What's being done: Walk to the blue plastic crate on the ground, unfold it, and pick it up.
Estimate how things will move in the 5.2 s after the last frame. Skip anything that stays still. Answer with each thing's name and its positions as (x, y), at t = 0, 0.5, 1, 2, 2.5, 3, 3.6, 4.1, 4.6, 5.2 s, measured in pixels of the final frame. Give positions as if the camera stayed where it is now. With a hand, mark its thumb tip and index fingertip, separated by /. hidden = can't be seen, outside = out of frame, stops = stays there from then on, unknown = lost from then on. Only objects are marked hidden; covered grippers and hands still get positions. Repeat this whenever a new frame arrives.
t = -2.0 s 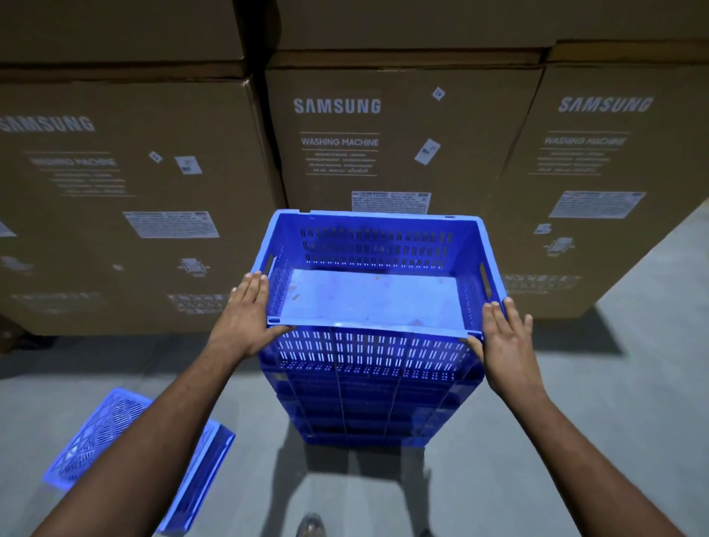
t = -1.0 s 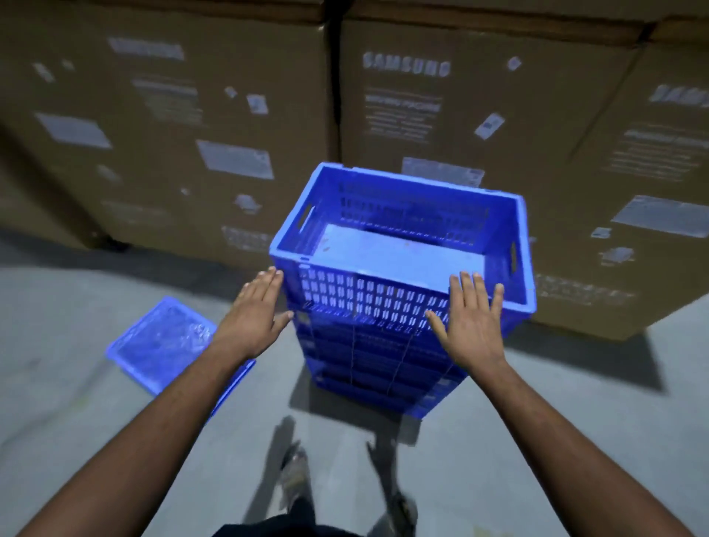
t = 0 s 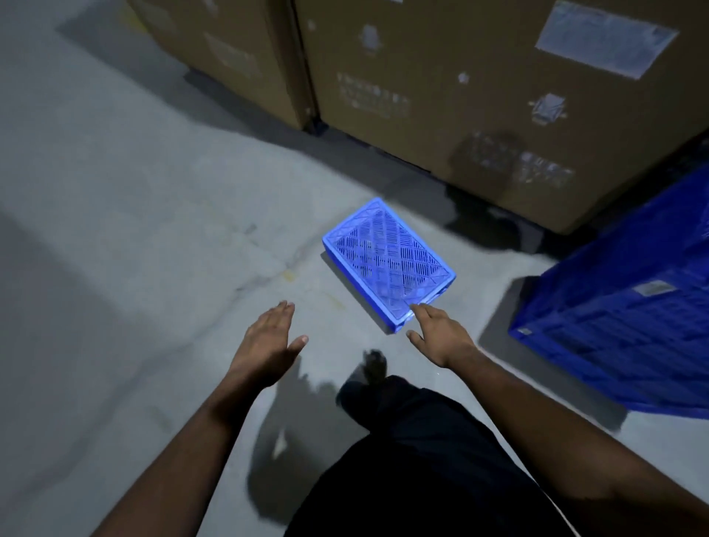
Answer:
blue perforated plastic crate: (388, 264) (388, 264) (388, 264) (384, 261) (361, 266) (377, 256) (363, 266) (374, 256) (369, 271) (369, 273)
left hand: (304, 333)/(288, 301) (303, 241)/(313, 224) (337, 236)/(347, 231) (402, 241)/(415, 229) (377, 249)/(384, 245) (353, 268)/(354, 270) (367, 254)/(377, 246) (338, 269)/(345, 267) (324, 276)/(333, 276) (343, 220)/(343, 233)
right hand: (411, 332)/(415, 304) (373, 279)/(391, 269) (377, 267)/(392, 266) (404, 245)/(421, 235) (381, 267)/(391, 253) (363, 278)/(361, 279) (371, 266)/(381, 254) (355, 283)/(355, 282) (341, 297)/(344, 292) (414, 299)/(410, 316)

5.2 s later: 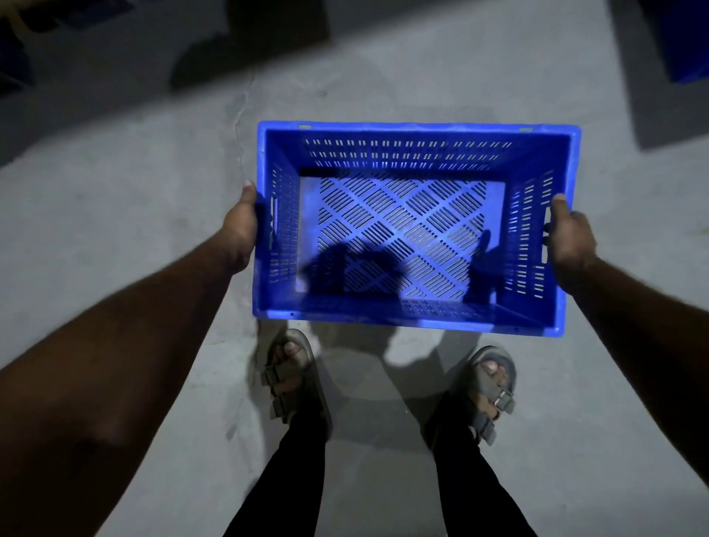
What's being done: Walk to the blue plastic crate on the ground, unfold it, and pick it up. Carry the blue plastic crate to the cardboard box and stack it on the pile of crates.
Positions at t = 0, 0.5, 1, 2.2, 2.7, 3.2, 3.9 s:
left hand: (250, 183)/(280, 207) (76, 115)/(179, 191) unknown
right hand: (561, 189)/(542, 223) outside unknown

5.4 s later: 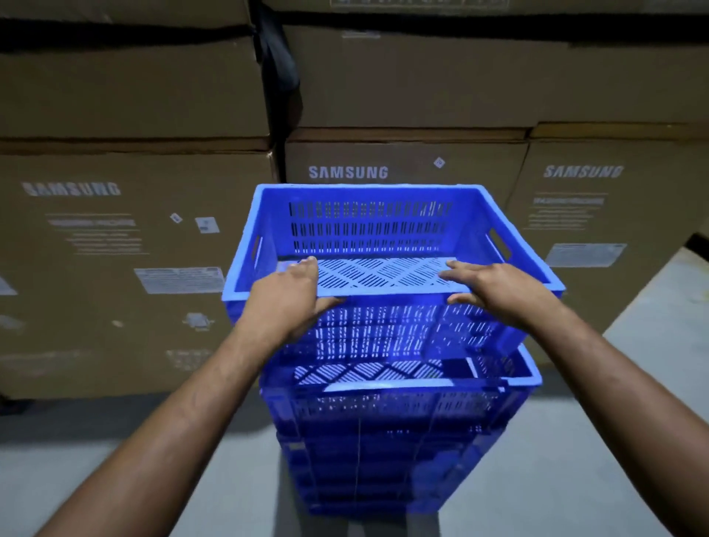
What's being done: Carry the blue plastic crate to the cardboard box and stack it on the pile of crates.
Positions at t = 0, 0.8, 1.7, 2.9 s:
blue perforated plastic crate: (385, 277) (408, 290) (414, 297) (421, 305)
left hand: (341, 295)/(311, 256) (366, 306)/(311, 263) (374, 320)/(322, 292) (364, 324)/(328, 281)
right hand: (447, 303)/(441, 274) (474, 309)/(471, 279) (482, 316)/(482, 283) (480, 323)/(493, 296)

